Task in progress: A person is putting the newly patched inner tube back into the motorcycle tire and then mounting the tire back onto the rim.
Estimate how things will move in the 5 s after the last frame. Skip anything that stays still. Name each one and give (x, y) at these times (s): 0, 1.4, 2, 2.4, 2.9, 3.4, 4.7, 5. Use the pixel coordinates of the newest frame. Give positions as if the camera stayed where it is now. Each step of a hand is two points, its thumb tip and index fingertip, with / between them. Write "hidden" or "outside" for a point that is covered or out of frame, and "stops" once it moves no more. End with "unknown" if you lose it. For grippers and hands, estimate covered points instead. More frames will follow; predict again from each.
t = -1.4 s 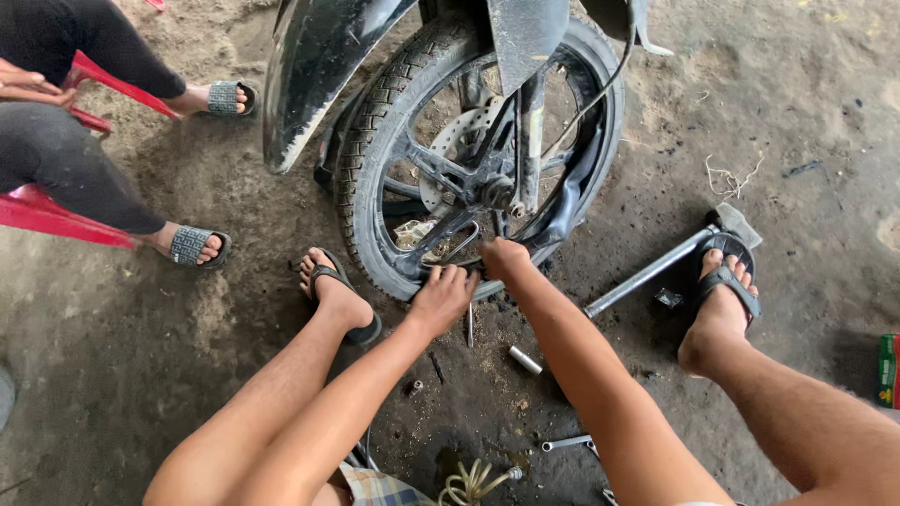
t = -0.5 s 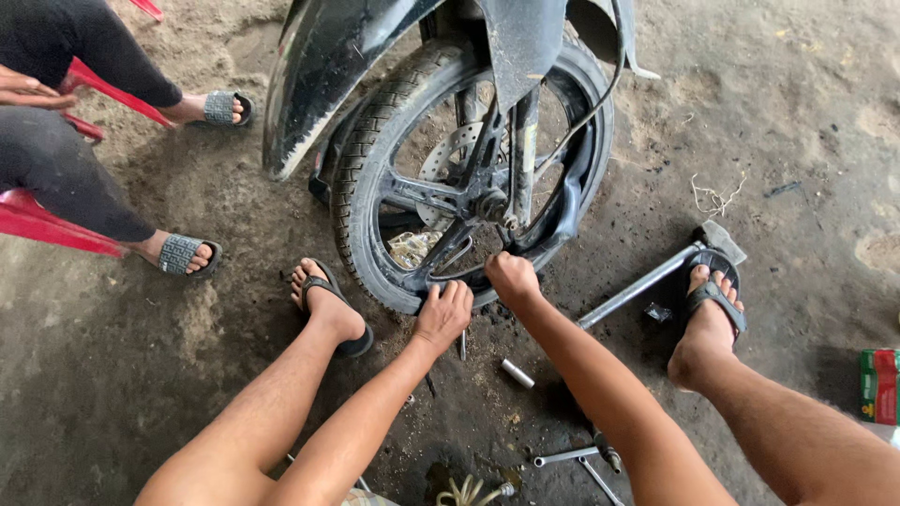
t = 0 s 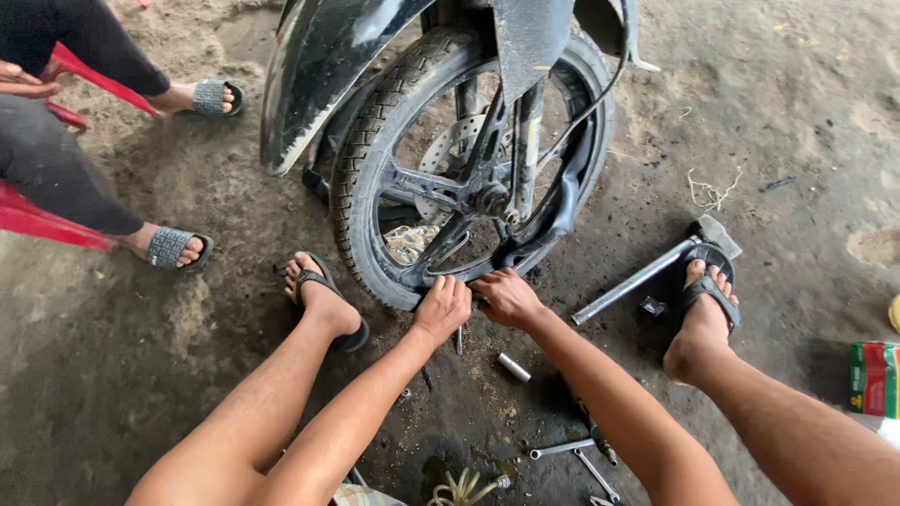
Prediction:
black rubber inner tube: (557, 222) (563, 216) (552, 230) (545, 226) (548, 225) (541, 234) (513, 256) (511, 254)
left hand: (462, 291)/(458, 291) (466, 290)/(463, 287) (428, 299)/(423, 297) (410, 310)/(421, 301) (456, 291)/(451, 294) (455, 302)/(451, 305) (470, 308)/(480, 279) (494, 287)/(502, 266)
right hand: (478, 307)/(474, 292) (477, 305)/(478, 288) (446, 304)/(446, 284) (517, 267)/(516, 255) (497, 263)/(491, 246) (493, 273)/(486, 265) (524, 272)/(526, 241) (529, 265)/(526, 240)

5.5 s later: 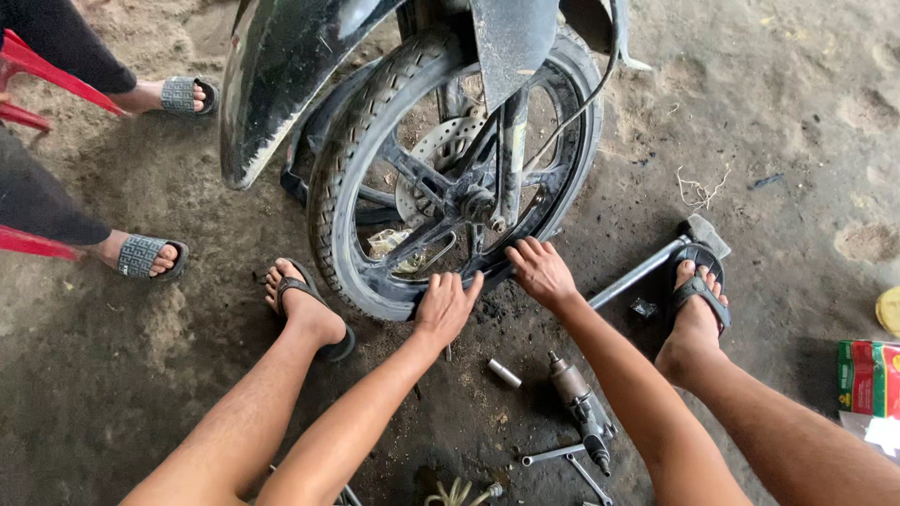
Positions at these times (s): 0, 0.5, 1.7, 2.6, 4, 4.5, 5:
left hand: (462, 293)/(475, 276) (459, 300)/(469, 288) (463, 297)/(472, 284) (452, 304)/(455, 308) (458, 301)/(460, 302) (468, 297)/(472, 285) (468, 298)/(472, 287)
right hand: (514, 271)/(509, 254) (499, 289)/(502, 270) (513, 274)/(512, 270) (491, 298)/(488, 285) (478, 305)/(478, 296) (505, 289)/(498, 282) (501, 296)/(492, 293)

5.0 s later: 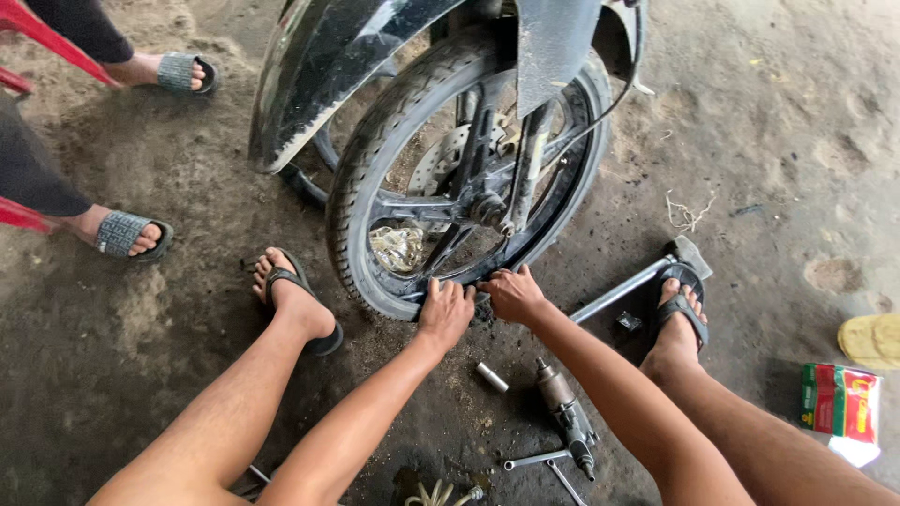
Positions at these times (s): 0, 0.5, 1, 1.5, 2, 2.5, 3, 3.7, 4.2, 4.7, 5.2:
left hand: (462, 301)/(467, 291) (455, 303)/(453, 300) (449, 307)/(453, 295) (445, 304)/(444, 300) (459, 299)/(457, 288) (455, 308)/(453, 304) (445, 308)/(451, 292) (393, 297)/(354, 273) (402, 287)/(374, 285) (415, 303)/(387, 300) (396, 281)/(334, 272)
right hand: (494, 301)/(485, 298) (479, 306)/(480, 302) (501, 296)/(491, 290) (471, 305)/(475, 299) (497, 309)/(483, 292) (492, 305)/(487, 299) (486, 318)/(477, 282) (415, 350)/(416, 304) (422, 349)/(429, 303) (437, 345)/(453, 295) (433, 331)/(436, 296)

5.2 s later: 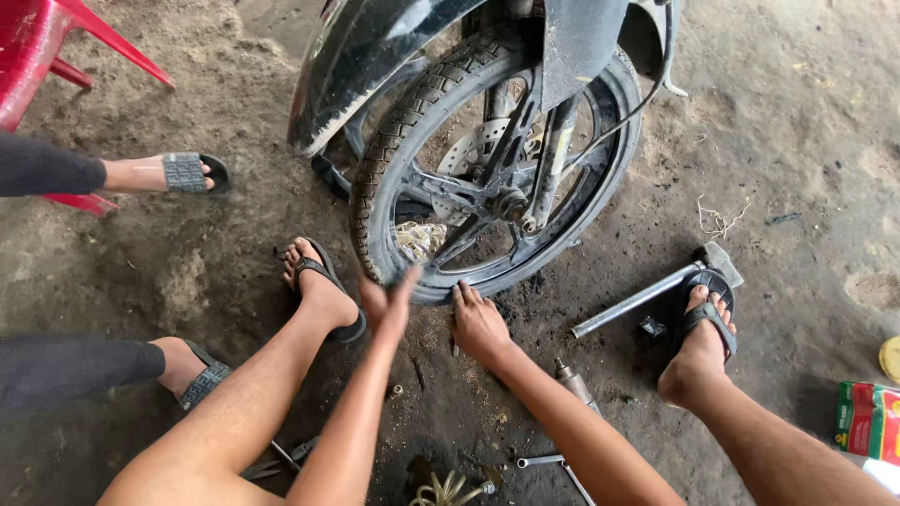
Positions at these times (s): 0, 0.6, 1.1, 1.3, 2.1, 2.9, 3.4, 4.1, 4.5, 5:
left hand: (417, 270)/(359, 260) (402, 240)/(341, 225) (390, 249)/(365, 231) (392, 249)/(368, 235) (333, 229)/(359, 229) (421, 96)/(407, 119) (363, 120)/(380, 141) (341, 141)/(373, 179) (328, 183)/(366, 201) (361, 136)/(375, 150)
right hand: (451, 324)/(455, 290) (441, 261)/(435, 234) (386, 271)/(385, 223) (380, 280)/(390, 231) (360, 216)/(396, 190) (362, 235)/(368, 205) (372, 200)/(378, 185) (379, 141)/(396, 141) (377, 196)/(404, 198) (400, 182)/(423, 157)

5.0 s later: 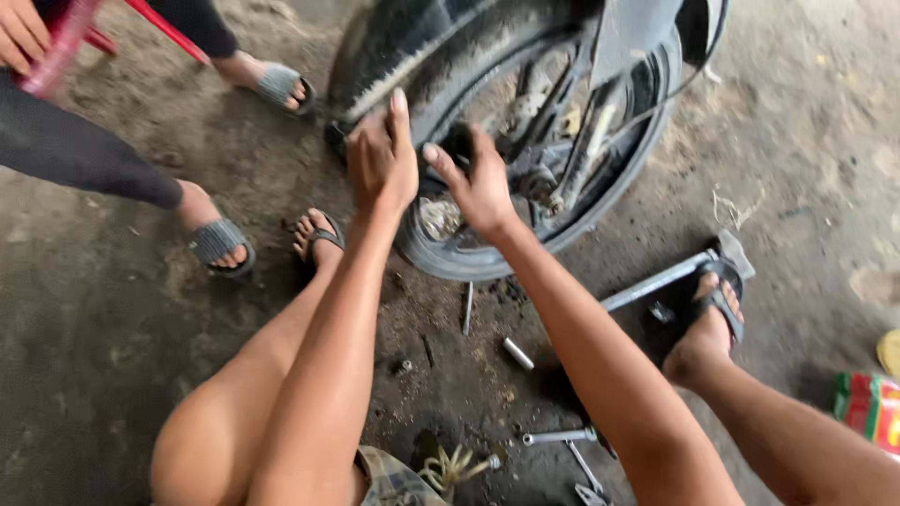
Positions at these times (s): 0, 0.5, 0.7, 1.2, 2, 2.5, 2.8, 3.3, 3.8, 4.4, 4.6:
motorcycle front wheel with tire: (532, 143) (515, 127) (525, 130) (520, 136) (524, 124) (527, 122) (526, 125) stops
metal tire lever: (468, 309) (466, 299) (473, 293) (472, 318) (446, 250) (430, 237) (426, 231) (423, 246) (414, 252) (437, 245) (431, 242)
left hand: (396, 98)/(405, 116) (392, 140)/(387, 138) (396, 150)/(392, 144) (392, 152)/(390, 147) (374, 155)/(389, 159) (372, 155)/(387, 171) (370, 159)/(389, 181) (372, 158)/(385, 180) (373, 152)/(381, 177) (374, 178)/(388, 180) (377, 190)/(392, 198)
right hand: (431, 150)/(453, 126) (471, 325)/(463, 324) (462, 328)/(465, 328) (466, 331)/(469, 326) (444, 256)/(440, 254) (428, 237)/(429, 238) (423, 232)/(428, 235) (419, 252)/(422, 249) (406, 261)/(412, 257) (442, 252)/(442, 250) (430, 247)/(436, 247)

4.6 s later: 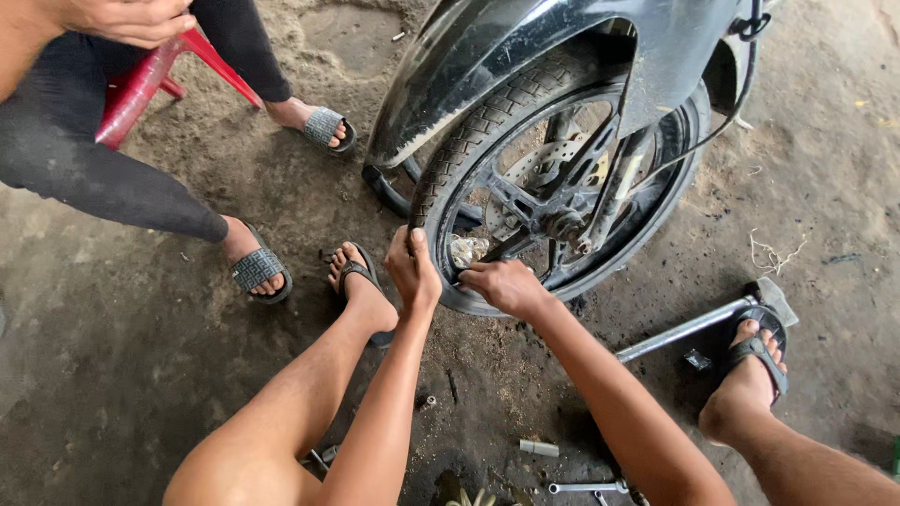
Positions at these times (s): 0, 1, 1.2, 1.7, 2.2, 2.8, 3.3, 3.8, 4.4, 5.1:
metal tire lever: (461, 281) (451, 305) (469, 307) (470, 278) (471, 285) (474, 286) (454, 308) (442, 305) (482, 282) (467, 290)
left hand: (413, 232)/(426, 239) (427, 229)/(423, 242) (431, 215)/(421, 230) (415, 251)/(425, 259) (416, 259)/(429, 273) (415, 256)/(428, 264) (417, 247)/(423, 256) (420, 230)/(420, 245) (402, 238)/(409, 225) (397, 264)/(426, 277)
right hand: (460, 286)/(466, 286) (443, 308)/(449, 314) (483, 320)/(481, 308) (476, 291)/(477, 289) (472, 293)/(468, 289) (472, 298)/(477, 296) (456, 311)/(445, 327) (440, 315)/(434, 330) (491, 292)/(488, 289) (476, 308)/(474, 305)

